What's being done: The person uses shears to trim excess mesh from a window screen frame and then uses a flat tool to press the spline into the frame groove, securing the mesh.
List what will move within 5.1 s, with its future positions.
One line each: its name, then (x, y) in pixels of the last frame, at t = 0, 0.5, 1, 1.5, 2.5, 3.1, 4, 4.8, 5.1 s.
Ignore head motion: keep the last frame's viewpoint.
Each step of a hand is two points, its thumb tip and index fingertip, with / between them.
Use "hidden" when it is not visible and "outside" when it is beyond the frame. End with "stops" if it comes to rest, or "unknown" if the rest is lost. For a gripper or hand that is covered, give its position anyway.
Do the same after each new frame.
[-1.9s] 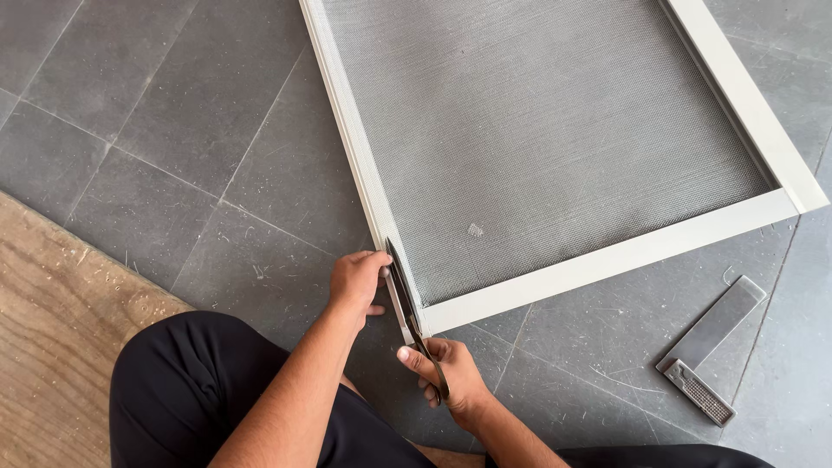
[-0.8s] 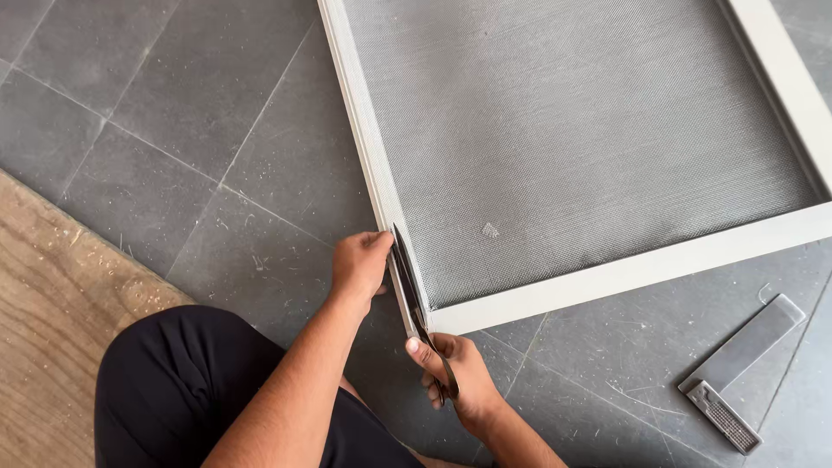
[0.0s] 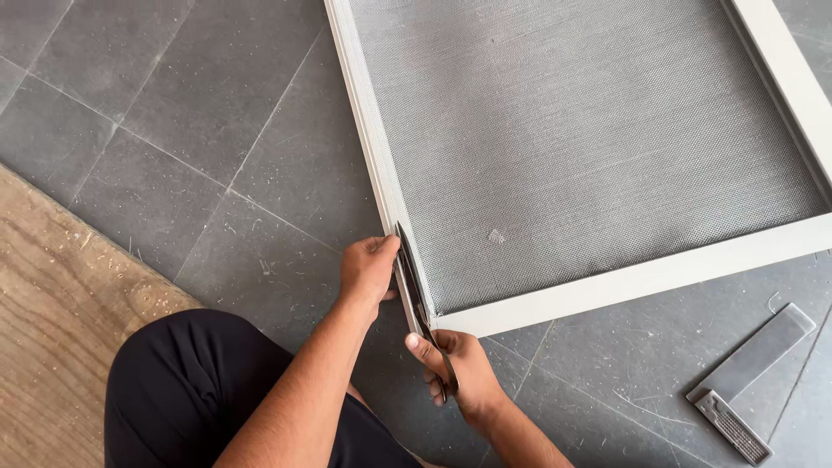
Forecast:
black metal shears: (421, 311) (418, 297) (414, 292) (414, 280) (408, 250) (399, 237) (396, 218) (392, 205) (391, 190)
left hand: (397, 239)/(403, 250) (394, 237)/(401, 247) (394, 236)/(401, 244) (390, 227)/(395, 245) (384, 218)/(386, 236) (380, 213)/(383, 227) (374, 206)/(381, 215) (367, 196)/(377, 202) (369, 197)/(377, 205)
right hand: (410, 335)/(424, 362) (406, 321)/(420, 347) (402, 311)/(418, 338) (400, 296)/(416, 326) (390, 271)/(408, 297) (383, 253)/(404, 281) (381, 235)/(397, 259) (374, 224)/(392, 246) (384, 207)/(391, 226)

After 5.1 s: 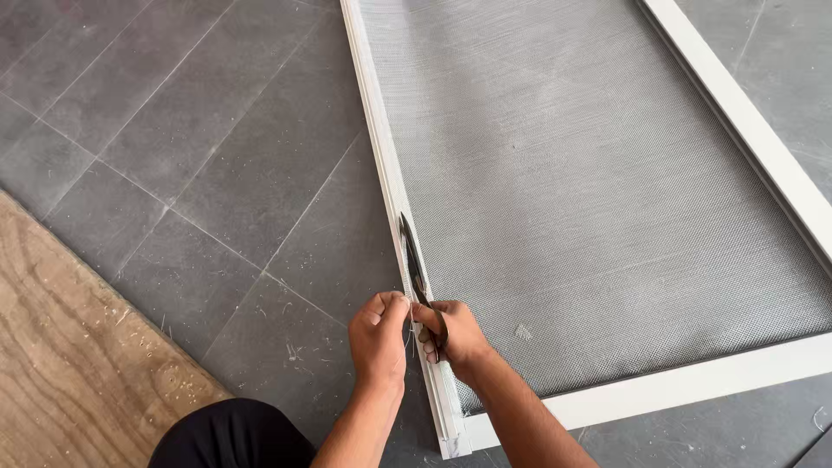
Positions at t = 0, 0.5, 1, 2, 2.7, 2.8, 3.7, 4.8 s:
black metal shears: (420, 287) (414, 269) (412, 258) (411, 240) (412, 220) (411, 222) (409, 203) (401, 183)
thin strip of mesh: (411, 309) (403, 290) (397, 282) (380, 262) (387, 267) (387, 268) (385, 260) (386, 255)
left hand: (400, 298)/(407, 306) (397, 291)/(407, 303) (392, 286)/(401, 292) (380, 280)/(389, 283) (387, 290)/(394, 293) (387, 291)/(393, 291) (387, 295)/(394, 299) (390, 303)/(398, 305)
right hand: (413, 306)/(418, 324) (407, 289)/(412, 312) (397, 272)/(409, 298) (395, 251)/(410, 278) (397, 230)/(413, 258) (396, 231)/(411, 255) (394, 213)/(409, 239) (384, 193)/(405, 218)

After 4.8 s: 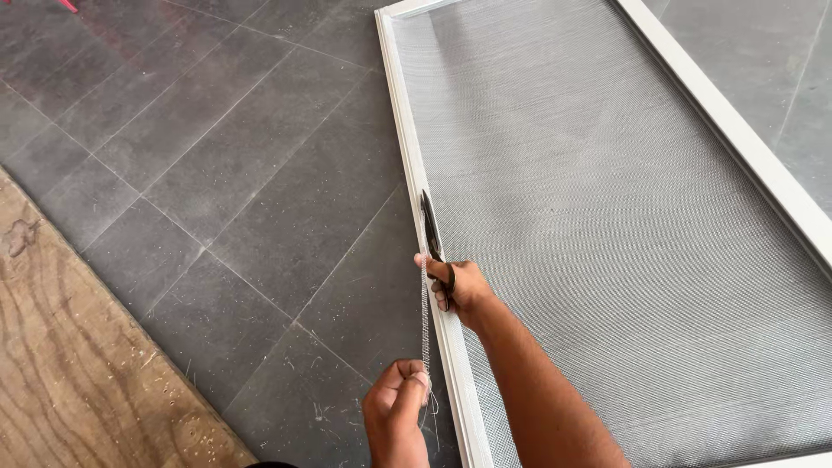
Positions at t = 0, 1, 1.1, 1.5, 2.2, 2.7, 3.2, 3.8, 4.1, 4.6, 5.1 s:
black metal shears: (435, 247) (436, 244) (437, 241) (432, 232) (432, 229) (434, 223) (433, 227) (429, 217) stops
thin strip of mesh: (425, 331) (342, 166) (344, 180) (366, 145) stops
left hand: (420, 378)/(429, 380) (285, 181)/(299, 180) (274, 174)/(280, 168) (404, 236)/(383, 218) (432, 254)/(416, 220) stops
right hand: (417, 257)/(436, 283) (419, 251)/(436, 277) (421, 250)/(437, 276) (421, 245)/(436, 271) (426, 232)/(430, 264) (435, 226)/(432, 258) (425, 236)/(433, 265) (424, 222)/(428, 258) (431, 220)/(433, 260) (421, 229)/(432, 263) (418, 221)/(429, 253)

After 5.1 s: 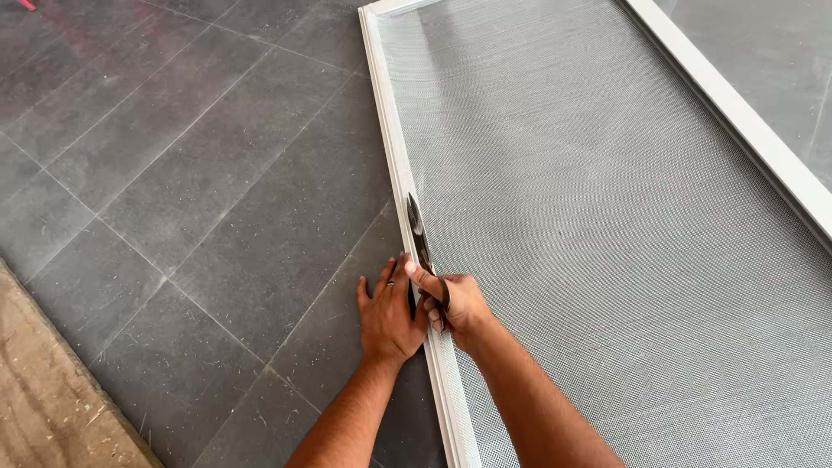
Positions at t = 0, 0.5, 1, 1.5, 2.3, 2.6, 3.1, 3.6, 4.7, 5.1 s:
black metal shears: (424, 255) (422, 243) (417, 232) (418, 230) (417, 227) (415, 217) (414, 209) (413, 211) (433, 245) (488, 361)
white window screen frame: (582, 209) (582, 209) (582, 209) (582, 209) (582, 209) (582, 209) (582, 209) (582, 209) (638, 240) (695, 297)
left hand: (427, 294)/(403, 257) (426, 295)/(402, 259) (431, 293)/(405, 257) (428, 295)/(403, 259) (432, 296)/(407, 261) (432, 294)/(406, 260) (433, 296)/(407, 260) (435, 297)/(408, 262) (483, 365)/(442, 318) outside/(528, 454)
right hand: (410, 265)/(424, 300) (407, 251)/(417, 287) (404, 234)/(416, 274) (409, 235)/(417, 275) (399, 237)/(421, 271) (402, 224)/(414, 259) (400, 215)/(413, 250) (396, 217)/(414, 251) (424, 256)/(448, 289) (490, 384)/(513, 414)

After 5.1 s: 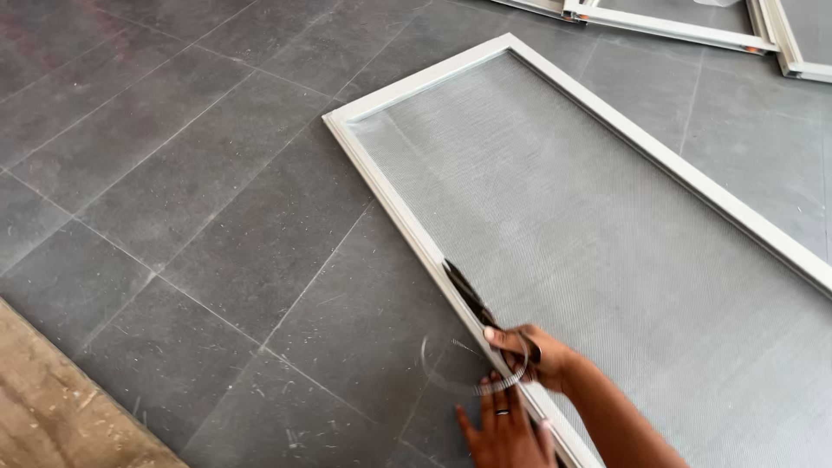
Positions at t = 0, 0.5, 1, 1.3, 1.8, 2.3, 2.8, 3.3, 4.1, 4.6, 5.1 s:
black metal shears: (482, 313) (478, 307) (479, 298) (476, 296) (471, 290) (466, 281) (463, 277) (457, 267) (451, 262) (444, 254) (438, 240)
white window screen frame: (611, 286) (577, 261) stops
left hand: (548, 424)/(506, 384) (401, 210)/(383, 179) (406, 216)/(388, 187) stops
right hand: (486, 326)/(498, 353) (479, 323)/(495, 351) (483, 310)/(496, 343) (484, 309)/(499, 342) (477, 303)/(493, 334) (472, 292)/(487, 325) (467, 287)/(481, 317) (459, 276)/(471, 308) (446, 271)/(459, 300) (438, 266)/(455, 292) (430, 250)/(445, 277)

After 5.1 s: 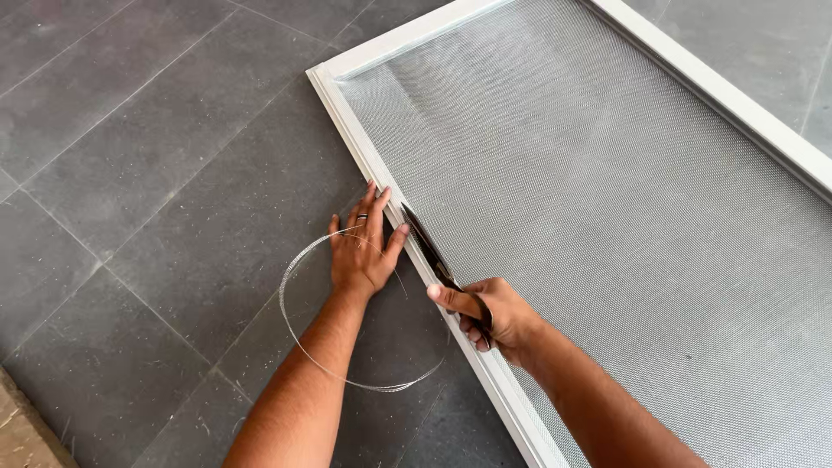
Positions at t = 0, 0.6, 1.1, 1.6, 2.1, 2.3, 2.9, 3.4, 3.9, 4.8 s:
black metal shears: (443, 272) (436, 265) (429, 254) (420, 227) (425, 232) (428, 237) (432, 231) (428, 229) (426, 223) (416, 205)
left hand: (405, 227)/(384, 188) (405, 225)/(383, 188) (406, 225)/(384, 186) (406, 224)/(384, 184) (385, 200)/(372, 182) (371, 145)/(357, 156) (370, 151)/(349, 127) stops
right hand: (430, 290)/(452, 320) (423, 280)/(440, 308) (414, 262)/(440, 294) (412, 229)/(427, 271) (410, 244)/(444, 274) (410, 252)/(443, 282) (422, 241)/(446, 280) (418, 242)/(443, 276) (412, 234)/(443, 267) (406, 213)/(429, 251)

